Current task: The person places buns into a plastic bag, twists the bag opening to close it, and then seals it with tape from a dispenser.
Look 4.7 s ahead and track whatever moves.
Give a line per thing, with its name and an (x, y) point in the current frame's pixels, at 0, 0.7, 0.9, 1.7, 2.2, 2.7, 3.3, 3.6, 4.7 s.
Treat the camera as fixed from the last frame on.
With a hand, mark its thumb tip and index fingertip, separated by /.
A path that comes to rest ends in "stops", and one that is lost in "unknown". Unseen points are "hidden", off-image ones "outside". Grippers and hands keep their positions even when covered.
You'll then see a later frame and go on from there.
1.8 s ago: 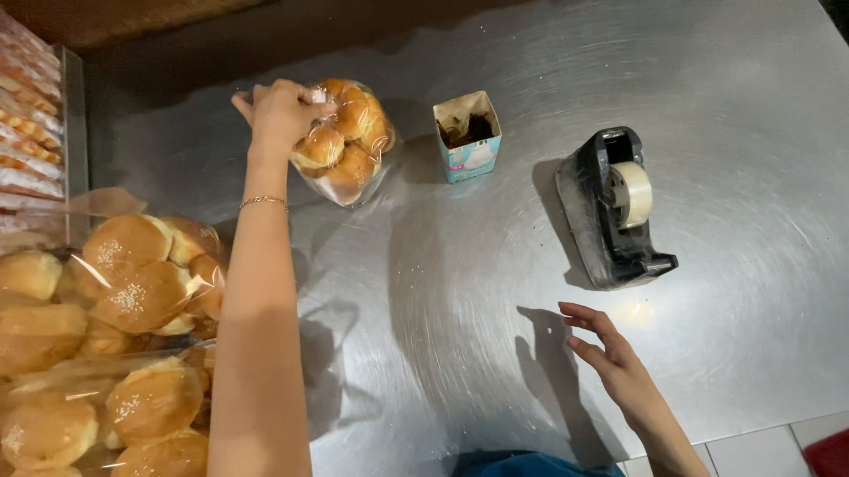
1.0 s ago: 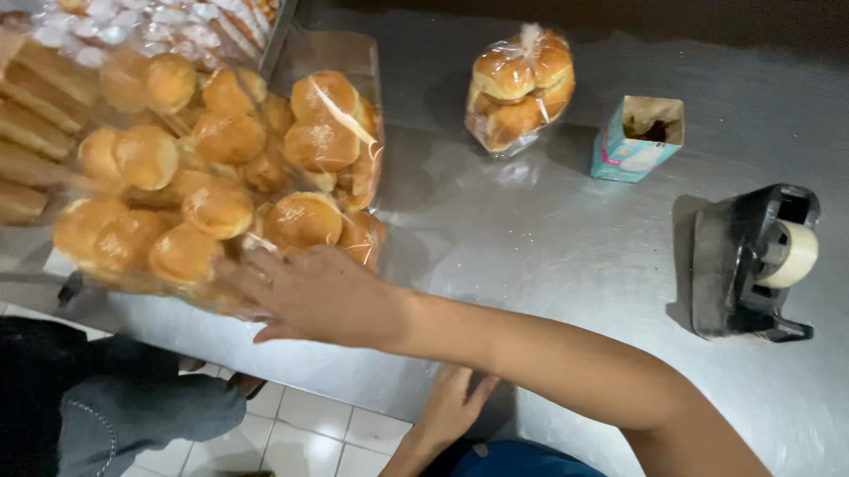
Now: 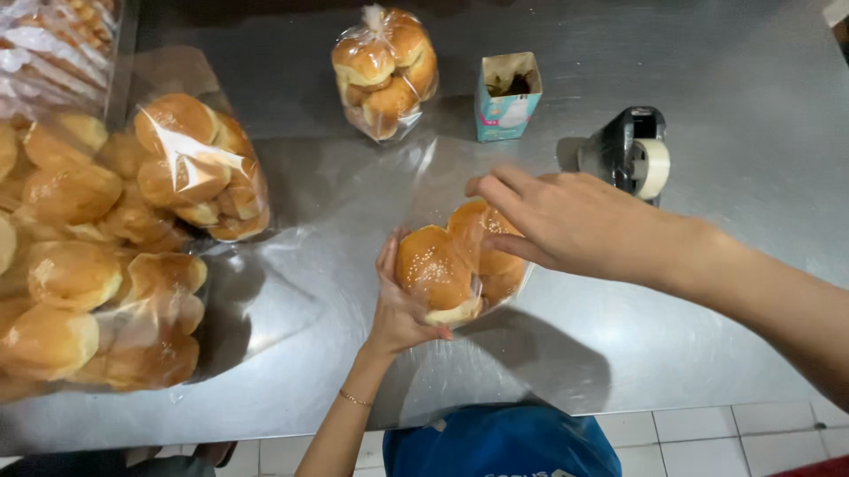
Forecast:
clear bag of sesame buns: (462, 262) (448, 268) (450, 268) (450, 277) (455, 274) (458, 276) (490, 274) (501, 283) (476, 302)
left hand: (451, 341)/(391, 240) (395, 305)/(372, 236) (399, 304)/(376, 236) (394, 305)/(370, 236) (400, 305)/(391, 235) (406, 300)/(398, 225) (372, 274)/(398, 278) (394, 268)/(419, 262) (395, 265)/(396, 267)
right hand: (493, 247)/(487, 205) (480, 260)/(450, 218) (491, 268)/(461, 218) (467, 307)/(418, 246) (506, 277)/(463, 227) (465, 274)/(433, 221) (633, 219)/(642, 219) (517, 295)/(522, 224) (434, 272)/(451, 259)

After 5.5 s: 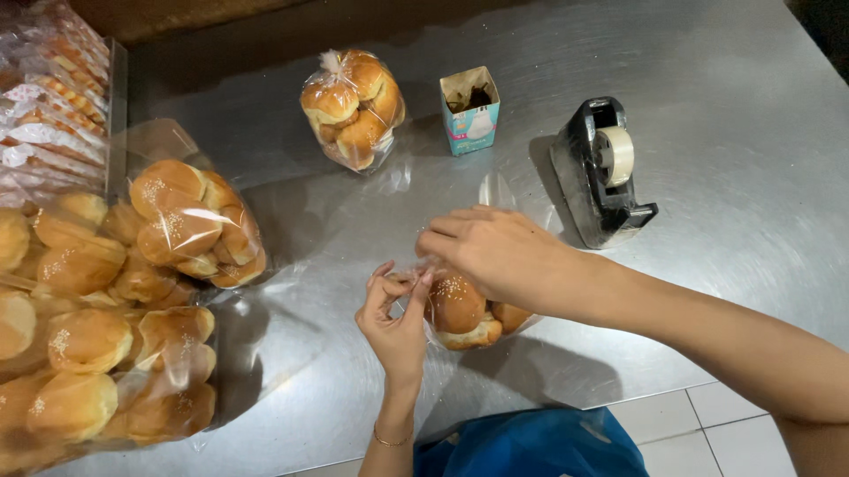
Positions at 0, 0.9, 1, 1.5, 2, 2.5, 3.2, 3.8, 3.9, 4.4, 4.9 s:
clear bag of sesame buns: (475, 306) (486, 302) (489, 302) (493, 303) (494, 304) (495, 308) (494, 307) (495, 303) (495, 298) (492, 305) (483, 304)
left hand: (432, 273)/(416, 300) (453, 268)/(433, 288) (455, 265)/(435, 292) (465, 267)/(441, 290) (470, 270)/(448, 288) (478, 267)/(454, 284) (478, 273)/(456, 285) (481, 269)/(453, 294) (480, 269)/(453, 293) (477, 269)/(454, 293) (469, 279)/(461, 277)
right hand: (441, 264)/(437, 259) (453, 251)/(441, 237) (461, 247)/(453, 236) (475, 251)/(468, 243) (486, 251)/(478, 250) (490, 252)/(480, 249) (476, 257)/(472, 239) (487, 269)/(492, 244) (509, 269)/(508, 245) (490, 281)/(474, 257) (481, 263)/(473, 262)

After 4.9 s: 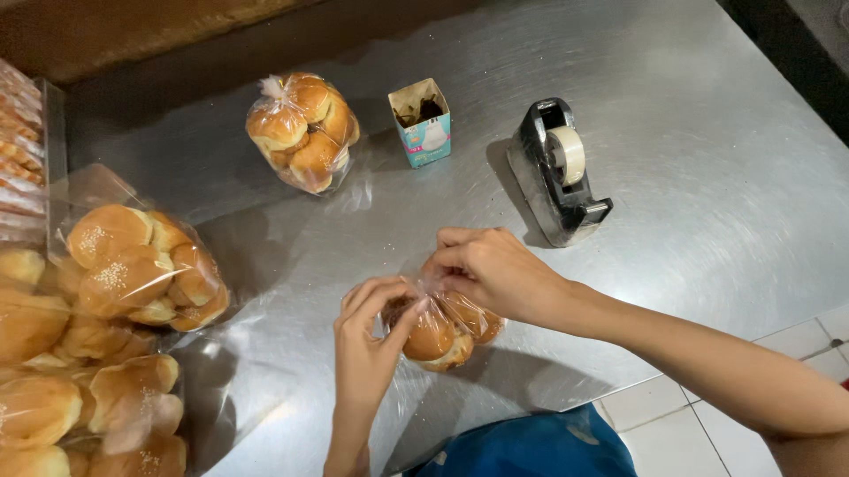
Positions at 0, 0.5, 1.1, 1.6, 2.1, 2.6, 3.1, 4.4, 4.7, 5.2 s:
clear bag of sesame buns: (444, 323) (448, 321) (453, 319) (430, 290) (424, 276) (415, 273) (418, 274) (426, 294) (428, 293) (437, 269)
left hand: (427, 300)/(419, 298) (435, 310)/(411, 294) (448, 301)/(434, 315) (408, 281)/(396, 308) (414, 268)/(405, 288) (411, 270)/(403, 292) (413, 275)/(383, 268) (416, 278)/(381, 249) (419, 275)/(384, 212) (436, 248)/(429, 198)
right hand: (439, 281)/(431, 281) (435, 288)/(436, 292) (441, 295)/(440, 299) (492, 237)/(486, 192) (492, 166)/(480, 160) (442, 93)/(442, 92) (460, 142)/(467, 128) (424, 259)/(420, 251) (435, 263)/(437, 254) (429, 281)/(436, 266)

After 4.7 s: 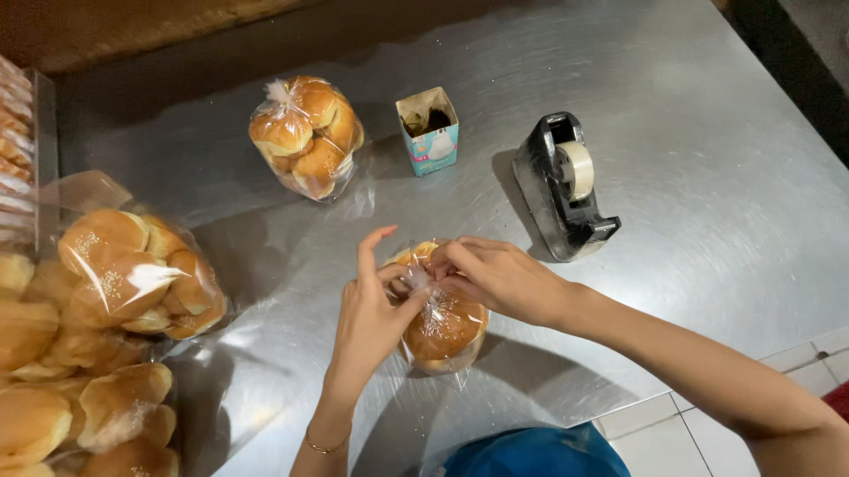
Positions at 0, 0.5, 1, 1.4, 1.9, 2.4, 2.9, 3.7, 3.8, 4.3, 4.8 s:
clear bag of sesame buns: (436, 311) (445, 285) (477, 290) (478, 287) (480, 312) (523, 279) (527, 281) (494, 316) stops
gold twist tie: hidden hidden (476, 264) (471, 272) (472, 302) (531, 260) (527, 256) (497, 309) (498, 310) (496, 318) (490, 316)
left hand: (427, 292)/(393, 226) (446, 264)/(439, 213) (466, 264)/(456, 215) (464, 274)/(439, 236) (459, 304)/(461, 302) (524, 302)/(490, 245) (519, 247)/(516, 259) (466, 317)/(479, 313) (464, 320)/(494, 310) (500, 331)/(485, 331) (491, 325)/(482, 333)
right hand: (444, 280)/(446, 271) (436, 297)/(444, 282) (475, 269)/(479, 269) (471, 270)/(473, 273) (477, 296)/(481, 301) (534, 257)/(538, 268) (528, 254)/(528, 255) (500, 302)/(503, 307) (500, 305)/(504, 311) (495, 311)/(500, 320) (493, 311)/(497, 318)

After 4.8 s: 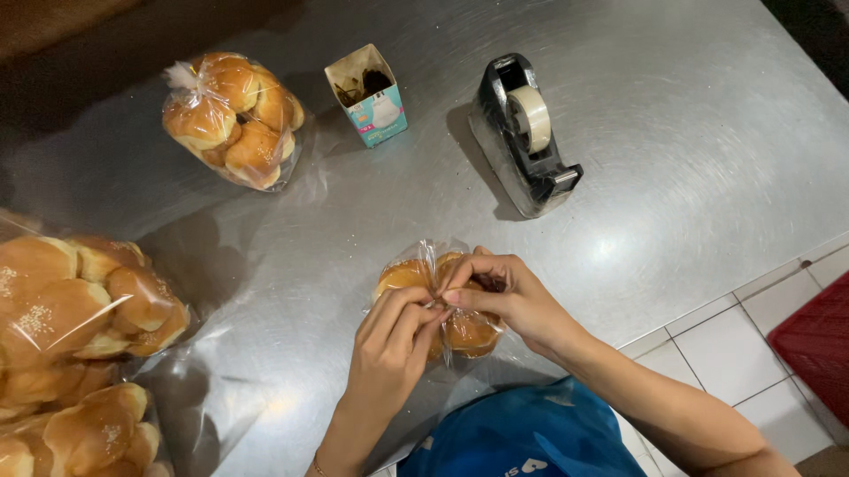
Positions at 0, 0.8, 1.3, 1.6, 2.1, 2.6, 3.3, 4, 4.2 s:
clear bag of sesame buns: (439, 305) (433, 303) (430, 298) (430, 299) (428, 298) (433, 302) (424, 304) (405, 293) (410, 292)
gold twist tie: (439, 301) (434, 288) (429, 272) (427, 282) (426, 274) hidden hidden hidden hidden
left hand: (442, 310)/(432, 321) (428, 288)/(424, 304) (426, 282)/(419, 296) (428, 284)/(420, 297) (426, 280)/(417, 296) (424, 284)/(421, 296) (421, 282)/(413, 287) (419, 303)/(399, 302) (477, 374)/(438, 322)
right hand: (441, 296)/(446, 302) (437, 284)/(439, 282) (445, 272)/(441, 262) (435, 285)/(441, 276) (435, 275)/(439, 271) (441, 282)/(441, 275) (420, 289)/(440, 282) (413, 261)/(418, 267) (422, 285)/(406, 275)

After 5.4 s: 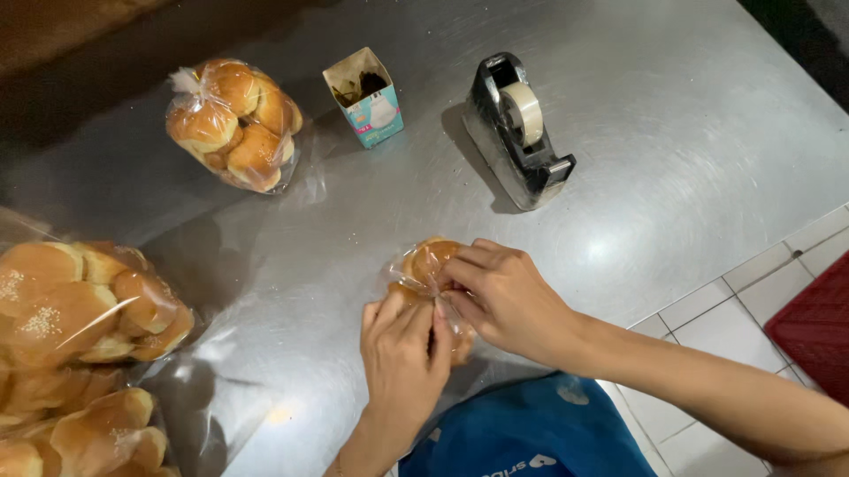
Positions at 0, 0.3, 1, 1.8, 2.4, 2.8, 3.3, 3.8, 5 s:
clear bag of sesame buns: (432, 294) (442, 309) (429, 306) (417, 305) (421, 313) (413, 311) stops
left hand: (438, 307)/(436, 331) (448, 305)/(438, 294) (415, 295)/(415, 298) (394, 315)/(403, 327) (411, 291)/(406, 294) (403, 299)/(398, 286) (423, 311)/(422, 310) (413, 291)/(404, 299) (406, 283)/(404, 293)
right hand: (448, 291)/(450, 294) (456, 295)/(461, 295) (425, 299)/(424, 295) (413, 294)/(416, 306) (423, 313)/(427, 310) (413, 293)/(410, 284) (414, 286)/(415, 291) (423, 311)/(422, 306) (417, 299)/(413, 299)

